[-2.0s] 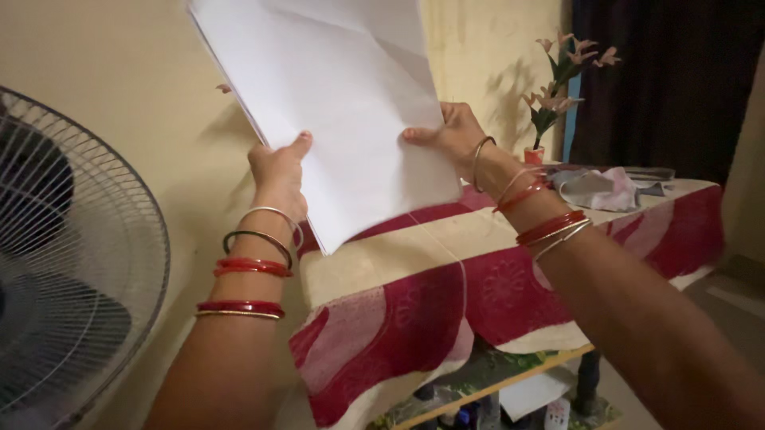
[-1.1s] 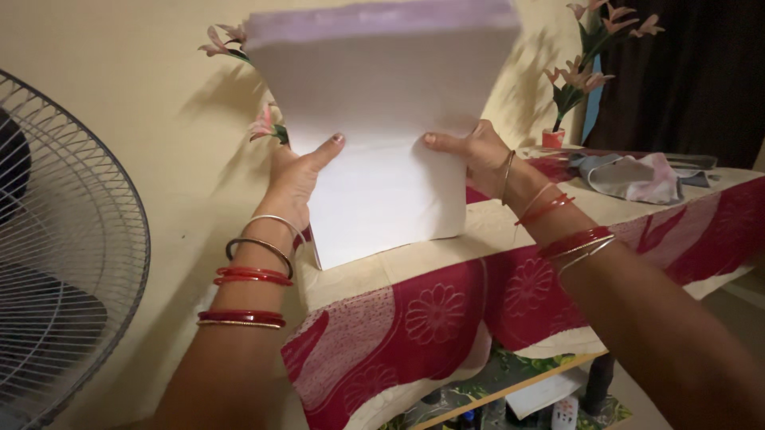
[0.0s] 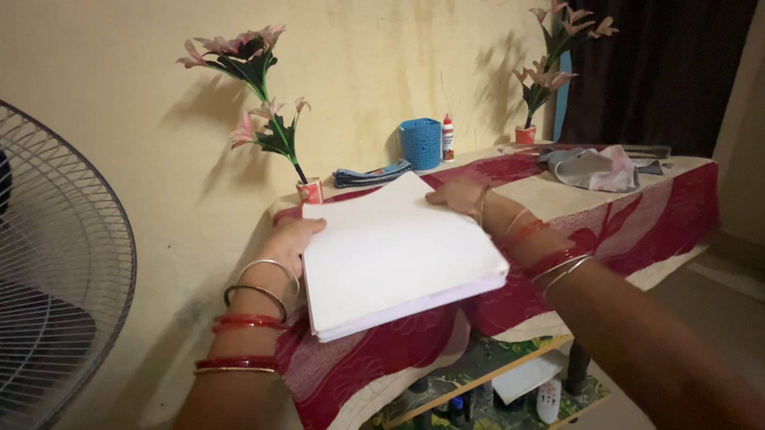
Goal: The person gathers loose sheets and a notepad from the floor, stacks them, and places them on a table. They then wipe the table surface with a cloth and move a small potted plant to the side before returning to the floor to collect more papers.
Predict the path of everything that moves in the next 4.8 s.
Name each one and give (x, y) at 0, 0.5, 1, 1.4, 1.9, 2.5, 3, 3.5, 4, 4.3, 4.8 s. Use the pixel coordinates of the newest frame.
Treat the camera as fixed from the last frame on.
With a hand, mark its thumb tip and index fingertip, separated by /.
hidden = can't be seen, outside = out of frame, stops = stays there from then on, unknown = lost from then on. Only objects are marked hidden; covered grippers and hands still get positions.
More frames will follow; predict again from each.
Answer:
stack of white paper: (397, 253) (392, 259) (377, 252) (374, 248) (372, 246) (359, 239) (347, 221) (346, 223) (345, 220) stops
left hand: (326, 221)/(332, 230) (313, 240)/(316, 235) (295, 234)/(297, 227) (294, 233)/(294, 226) (295, 230)/(294, 223) (294, 240)/(297, 254) (323, 242)/(300, 237) (329, 252)/(315, 250) (362, 263)/(339, 230) (378, 275)/(354, 236) (373, 272)/(348, 238)
right hand: (429, 201)/(432, 200) (427, 206)/(424, 196) (413, 202)/(406, 197) (411, 212)/(404, 206) (409, 213)/(404, 203) (409, 217)/(413, 216) (408, 200)/(401, 202) (401, 262)/(385, 231) (399, 261)/(387, 233) (399, 260)/(388, 231) (414, 247)/(404, 228)

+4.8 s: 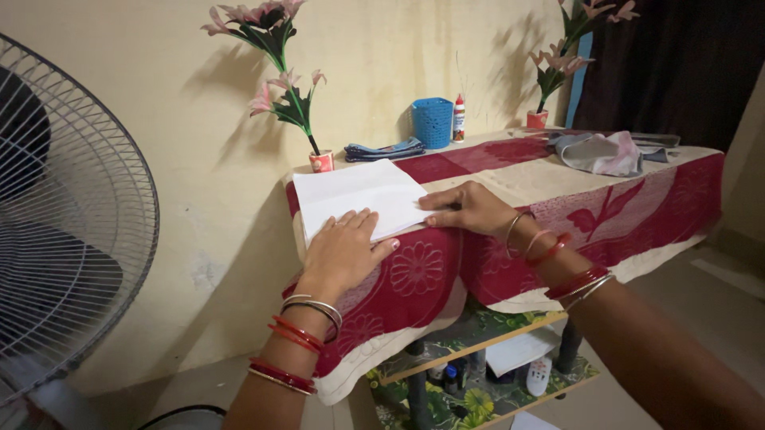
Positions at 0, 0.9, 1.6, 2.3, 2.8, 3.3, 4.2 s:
stack of white paper: (361, 197) (373, 214) stops
blue-grey and pink cloth: (600, 153) (615, 159) (573, 146) (572, 152) (582, 160) (613, 165) (544, 103)
long metal tongs: (636, 137) (636, 137) (636, 137) (636, 137) (636, 137) (626, 137) (585, 88)
left hand: (394, 243)/(372, 212) (419, 199)/(396, 175) (439, 204)/(419, 193) (452, 193)/(428, 177) (561, 162)/(550, 140) (586, 190)/(572, 169) (534, 58)/(535, 50)
right hand: (431, 223)/(423, 206) (552, 169)/(569, 148) (513, 184)/(504, 164) (536, 178)/(542, 182) (596, 162)/(601, 164) (645, 170)/(646, 164) (550, 164)/(541, 168)

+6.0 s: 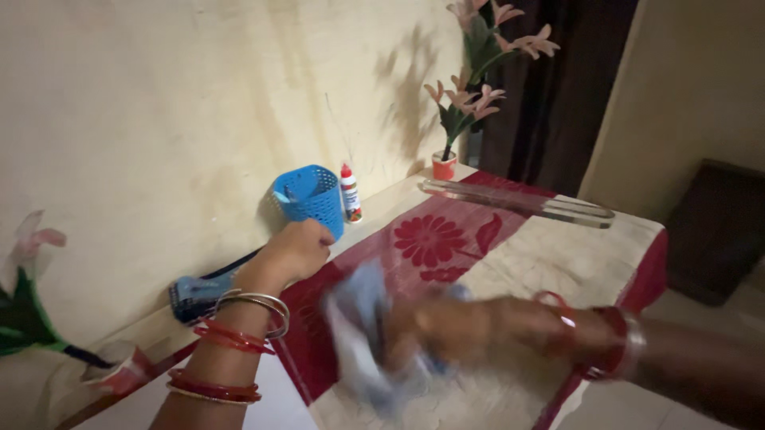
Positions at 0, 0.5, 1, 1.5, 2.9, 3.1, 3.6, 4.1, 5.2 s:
blue-grey and pink cloth: (377, 334) (480, 235) (583, 353) (397, 206) (458, 257) (528, 257) (549, 228) (622, 265) outside
left hand: (324, 251)/(330, 244) (363, 269)/(363, 253) (377, 284)/(372, 243) (389, 299)/(364, 257) (419, 323)/(413, 262) (419, 321)/(416, 251) (420, 315)/(418, 248) (418, 310)/(415, 249) outside
right hand: (421, 362)/(402, 357) (518, 224)/(481, 223) (547, 280)/(514, 299) (373, 238)/(358, 223) (488, 327)/(446, 303) (569, 306)/(531, 298) (580, 245)/(539, 235) (638, 285)/(624, 278) outside

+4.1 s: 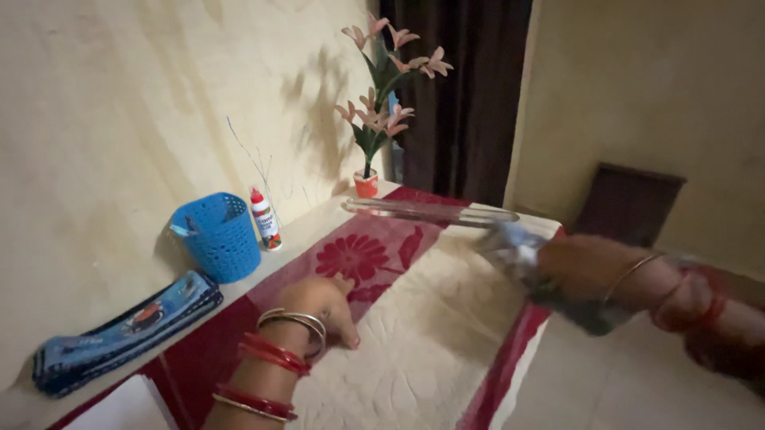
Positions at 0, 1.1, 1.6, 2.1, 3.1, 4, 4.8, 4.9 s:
blue-grey and pink cloth: (538, 272) outside outside outside hidden outside stops
left hand: (350, 347)/(346, 282) outside outside unknown
right hand: (545, 291)/(535, 286) outside outside unknown

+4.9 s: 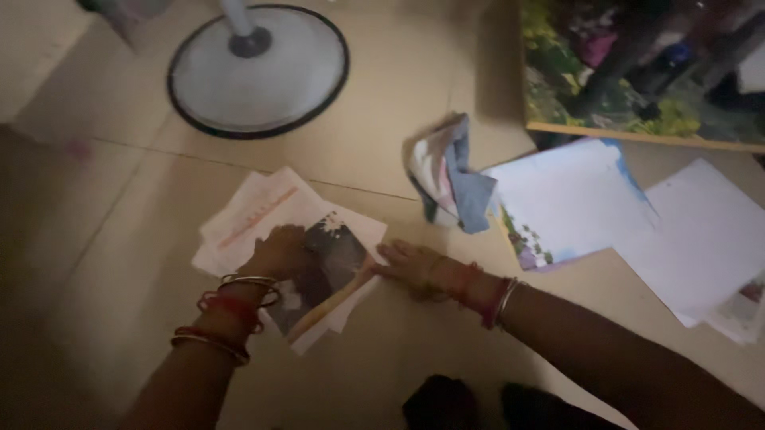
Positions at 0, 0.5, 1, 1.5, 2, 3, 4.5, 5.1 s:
printed papers with dark picture: (296, 257) (199, 223) stops
sheets with blue border and palm trees: (564, 203) (575, 201) (574, 200) (527, 215) (464, 257) (301, 264) (328, 271) (332, 269)
left hand: (314, 260)/(303, 234) (417, 252)/(423, 217) (445, 261)/(453, 228) (449, 196)/(466, 221) (417, 243)/(424, 234) (239, 277)/(250, 280) (239, 267)/(244, 274) (250, 266)/(250, 271)
right hand: (414, 288)/(373, 266) (501, 241)/(500, 224) (546, 257)/(548, 244) (560, 287)/(549, 274) (543, 303)/(528, 290) (391, 266)/(376, 244) (402, 251)/(404, 246) (395, 250)/(406, 240)

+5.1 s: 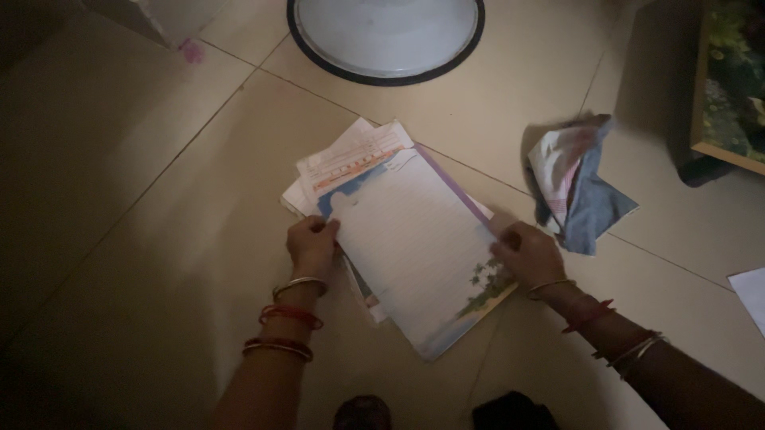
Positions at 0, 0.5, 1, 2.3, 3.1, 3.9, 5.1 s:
printed papers with dark picture: (347, 165) (347, 165) (347, 165) (347, 165) (347, 165) (347, 165) (469, 210)
sheets with blue border and palm trees: (418, 248) (427, 251) (428, 250) (436, 240) (416, 225) (388, 227) (389, 219)
left hand: (338, 222)/(334, 226) (349, 214)/(346, 221) (348, 223)/(342, 223) (359, 219)/(360, 217) (334, 198)/(330, 196) (308, 198)/(303, 197) (313, 164)/(287, 152)
right hand: (492, 246)/(505, 239) (499, 251)/(506, 244) (503, 245)/(507, 240) (494, 238)/(512, 208) (499, 241)/(503, 226) (473, 246)/(473, 221) (468, 252)/(472, 222)

